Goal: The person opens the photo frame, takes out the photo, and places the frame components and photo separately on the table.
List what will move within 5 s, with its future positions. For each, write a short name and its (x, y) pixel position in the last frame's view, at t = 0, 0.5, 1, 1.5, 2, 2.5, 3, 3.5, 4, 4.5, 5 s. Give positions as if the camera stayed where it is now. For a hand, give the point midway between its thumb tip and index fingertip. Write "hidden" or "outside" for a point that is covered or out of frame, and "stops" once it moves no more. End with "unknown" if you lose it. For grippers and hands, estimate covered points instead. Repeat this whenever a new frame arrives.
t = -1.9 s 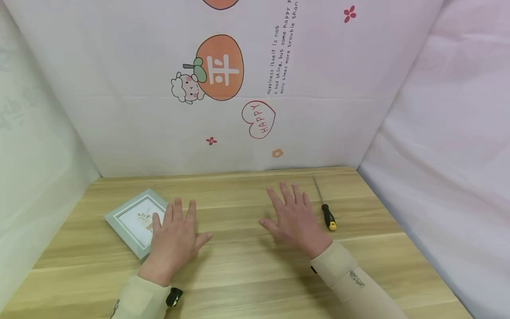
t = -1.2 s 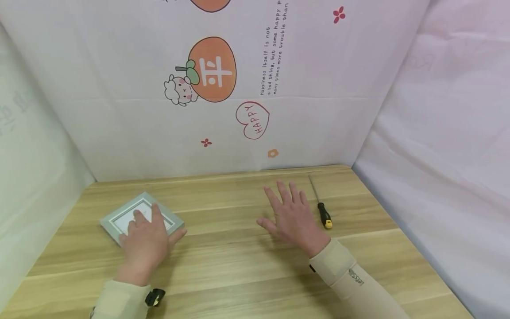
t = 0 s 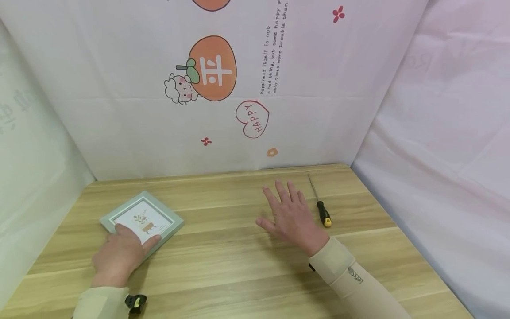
pale green photo frame: (143, 224) (147, 224) (160, 224) (168, 225) (177, 225) (184, 227) (191, 228) (199, 230) (208, 231) (217, 232) (223, 234)
left hand: (142, 233) (145, 239) (157, 241) (164, 242) (172, 243) (178, 243) (186, 243) (192, 244) (201, 244) (209, 244) (216, 244)

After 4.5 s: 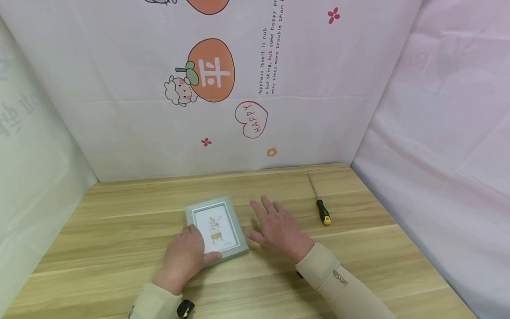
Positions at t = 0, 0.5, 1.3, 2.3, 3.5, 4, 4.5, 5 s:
pale green photo frame: (216, 229) (223, 231) (230, 233) (236, 235) (240, 233) (243, 233) (240, 228) (238, 227)
left hand: (209, 242) (216, 242) (224, 244) (230, 247) (238, 249) (245, 242) (270, 246) (269, 246)
right hand: (254, 216) (252, 219) (261, 226) (266, 239) (267, 229) (265, 223) (261, 215) (259, 215)

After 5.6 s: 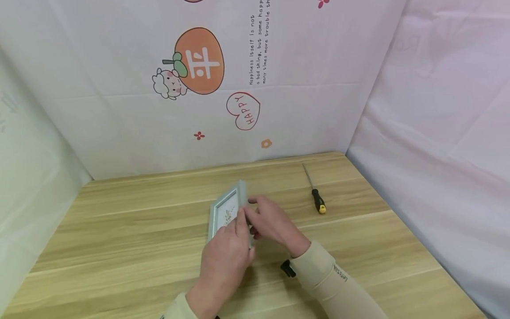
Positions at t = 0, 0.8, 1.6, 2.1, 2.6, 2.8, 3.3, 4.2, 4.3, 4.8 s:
pale green photo frame: (229, 216) (212, 204) (199, 220) (191, 222) (195, 225) (199, 226) (204, 229) (221, 231) (224, 231) (229, 232)
left hand: (251, 227) (217, 220) (196, 216) (178, 221) (177, 224) (181, 228) (186, 240) (205, 247) (207, 247) (211, 247)
right hand: (248, 203) (245, 213) (236, 229) (231, 230) (231, 227) (232, 231) (234, 231) (251, 230) (253, 231) (258, 232)

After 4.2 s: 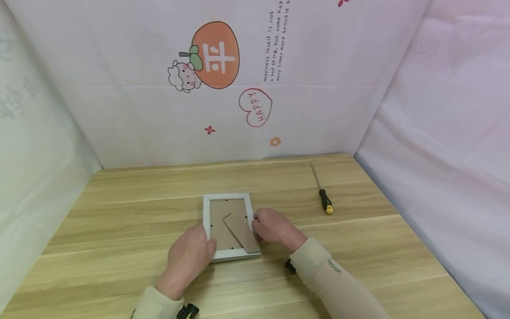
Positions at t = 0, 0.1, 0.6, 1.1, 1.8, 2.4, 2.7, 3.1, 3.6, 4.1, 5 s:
black and yellow screwdriver: (322, 191) (322, 191) (322, 191) (322, 191) (322, 191) (322, 191) (322, 191) (321, 186) (321, 186) (317, 188) (302, 188)
left hand: (214, 241) (215, 241) (219, 241) (219, 242) (227, 236) (230, 240) stops
right hand: (259, 227) (261, 227) (266, 229) (267, 228) (269, 215) (299, 192) (311, 186) (319, 193) (323, 196) (325, 198) (306, 188)

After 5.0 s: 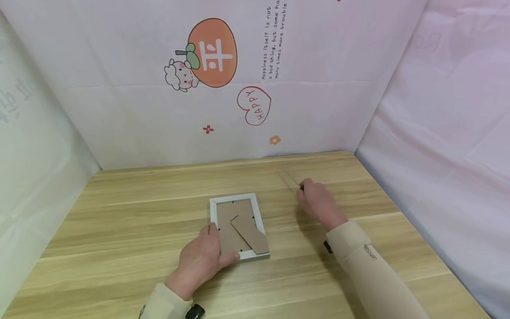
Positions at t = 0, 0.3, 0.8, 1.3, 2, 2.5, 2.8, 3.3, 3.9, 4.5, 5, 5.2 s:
black and yellow screwdriver: (302, 188) (296, 189) (284, 197) (279, 210) (278, 217) (274, 217) (275, 217) (274, 218) (266, 198) (272, 205) (274, 209) (269, 206)
right hand: (306, 187) (296, 187) (283, 196) (278, 213) (281, 220) (278, 220) (277, 221) (275, 221) (274, 202) (280, 211) stops

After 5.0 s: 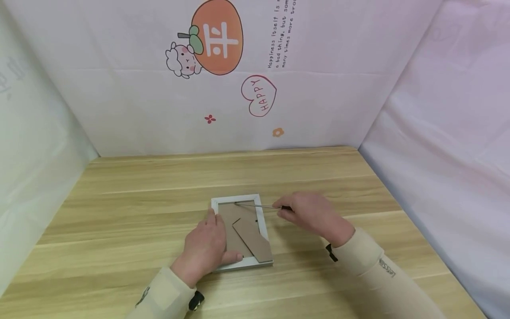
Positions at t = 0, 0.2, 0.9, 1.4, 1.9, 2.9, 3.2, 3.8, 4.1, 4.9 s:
black and yellow screwdriver: (281, 207) (278, 205) (273, 186) (276, 188) (280, 199) (270, 183) (267, 178) (269, 182) (271, 184) (274, 181)
right hand: (282, 211) (281, 208) (277, 189) (280, 192) (284, 202) (276, 185) (273, 179) (275, 185) (277, 189) (281, 184)

